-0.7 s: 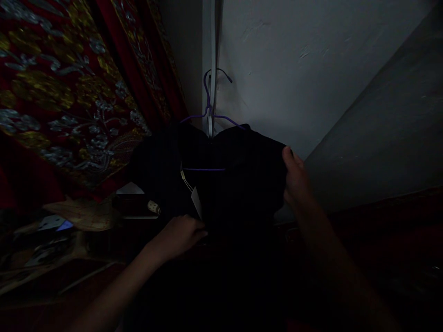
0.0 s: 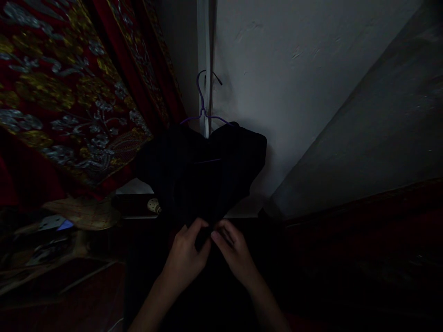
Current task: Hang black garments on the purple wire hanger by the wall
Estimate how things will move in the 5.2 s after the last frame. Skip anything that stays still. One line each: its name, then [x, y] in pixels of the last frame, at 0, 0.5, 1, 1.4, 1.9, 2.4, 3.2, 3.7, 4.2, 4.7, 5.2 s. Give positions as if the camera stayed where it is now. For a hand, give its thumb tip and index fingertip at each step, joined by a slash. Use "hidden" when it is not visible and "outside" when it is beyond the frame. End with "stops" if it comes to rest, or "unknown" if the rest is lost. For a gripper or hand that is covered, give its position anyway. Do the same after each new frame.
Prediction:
black zip-up garment: [204, 194] [204, 197] [203, 196] [204, 198] [203, 197] [203, 194] [205, 193] [197, 176] [210, 208] [208, 225] [219, 213]
left hand: [208, 236]/[210, 227] [206, 235]/[188, 215] [201, 233]/[183, 211] [200, 233]/[184, 212] [202, 235]/[193, 218] [204, 229]/[206, 220] [215, 150]/[217, 151] unknown
right hand: [211, 232]/[211, 235] [210, 232]/[208, 245] [204, 222]/[210, 238] [203, 229]/[208, 233] [207, 229]/[208, 239] [225, 173]/[225, 179] [219, 152]/[223, 161] [211, 196]/[216, 203] [218, 217]/[219, 222] [203, 225]/[198, 230] [244, 158]/[231, 148]

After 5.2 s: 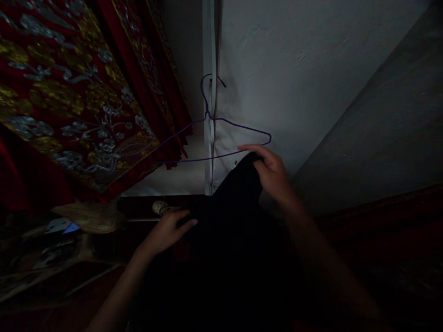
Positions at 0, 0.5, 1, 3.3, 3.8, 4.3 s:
black zip-up garment: [225, 217] [219, 217] [209, 212] [195, 199] [223, 230] [201, 204]
purple wire hanger: [210, 139] [210, 139] [216, 145] [162, 142] [220, 197] [224, 153]
left hand: [198, 221]/[195, 225] [178, 231]/[181, 221] [162, 171]/[161, 174] [179, 141]/[179, 138] [240, 196]/[252, 196] [174, 174]/[191, 180]
right hand: [250, 161]/[237, 151] [234, 164]/[229, 168] [228, 163]/[231, 171] [258, 195]/[219, 210] [213, 200]/[210, 173] [240, 187]/[253, 153]

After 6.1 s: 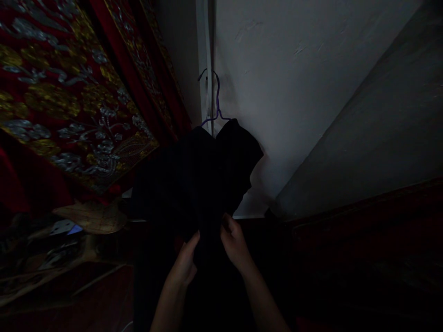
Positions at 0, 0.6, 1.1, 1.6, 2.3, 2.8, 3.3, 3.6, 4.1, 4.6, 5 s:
black zip-up garment: [204, 194] [206, 194] [217, 197] [213, 195] [217, 195] [214, 194] [214, 186] [205, 219] [206, 228] [221, 249] [211, 210]
left hand: [202, 228]/[205, 227] [194, 222]/[194, 219] [213, 243]/[215, 235] [219, 232]/[221, 234] [212, 170]/[214, 157] [199, 145]/[202, 147] unknown
right hand: [214, 220]/[213, 221] [219, 225]/[219, 231] [208, 236]/[209, 243] [222, 197]/[221, 206] [231, 148]/[227, 157] [217, 173]/[219, 180] [218, 212]/[219, 225] [224, 210]/[226, 221] [203, 226]/[202, 214] [225, 218]/[222, 221] [224, 148]/[220, 143]

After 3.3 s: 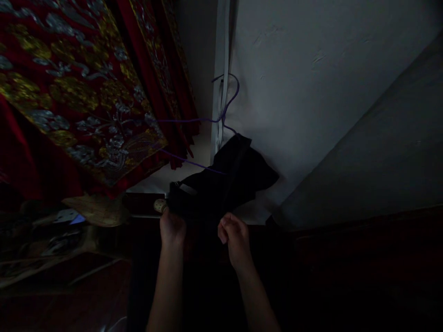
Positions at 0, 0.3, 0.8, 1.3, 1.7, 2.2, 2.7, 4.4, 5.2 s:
black zip-up garment: [220, 189] [209, 222] [210, 232] [224, 254] [217, 213] [226, 210] [230, 203] [236, 205] [237, 207]
purple wire hanger: [204, 140] [204, 140] [204, 140] [204, 140] [204, 140] [236, 141] [255, 137] [234, 135] [232, 136]
right hand: [223, 216]/[223, 229] [229, 215]/[230, 226] [207, 229]/[206, 216] [232, 223]/[228, 226] [234, 152]/[230, 146] [251, 156]/[253, 164] [264, 161]/[272, 172] unknown

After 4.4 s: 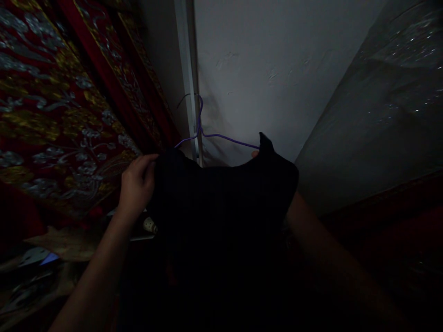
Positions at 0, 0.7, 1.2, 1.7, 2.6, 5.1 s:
black zip-up garment: [218, 217] [220, 218] [223, 205] [231, 234] [203, 228] [186, 210]
purple wire hanger: [206, 149] [205, 150] [215, 134] [192, 164] [159, 174] [189, 152]
left hand: [157, 164]/[163, 158] [154, 165]/[160, 157] [155, 160]/[158, 160] [180, 164]/[180, 167] [174, 174]/[174, 186] [165, 246]/[131, 237]

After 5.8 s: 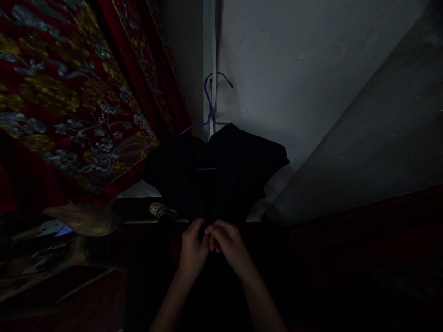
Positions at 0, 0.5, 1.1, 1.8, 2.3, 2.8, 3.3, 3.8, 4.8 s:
black zip-up garment: [211, 196] [209, 196] [214, 195] [209, 194] [195, 195] [220, 240] [208, 239] [199, 216] [219, 221]
purple wire hanger: [209, 136] [209, 136] [209, 136] [209, 136] [209, 136] [209, 136] [209, 136] [209, 136] [235, 150]
left hand: [206, 229]/[208, 233] [215, 232]/[219, 237] [214, 163]/[219, 162] [211, 164]/[213, 167] [123, 209]/[125, 213] [221, 224]/[223, 230] [197, 219]/[201, 209] [184, 225]/[187, 222] [177, 174]/[181, 165]
right hand: [208, 225]/[207, 234] [223, 169]/[221, 179] [219, 164]/[217, 178] [215, 169]/[213, 180] [209, 236]/[207, 246] unknown

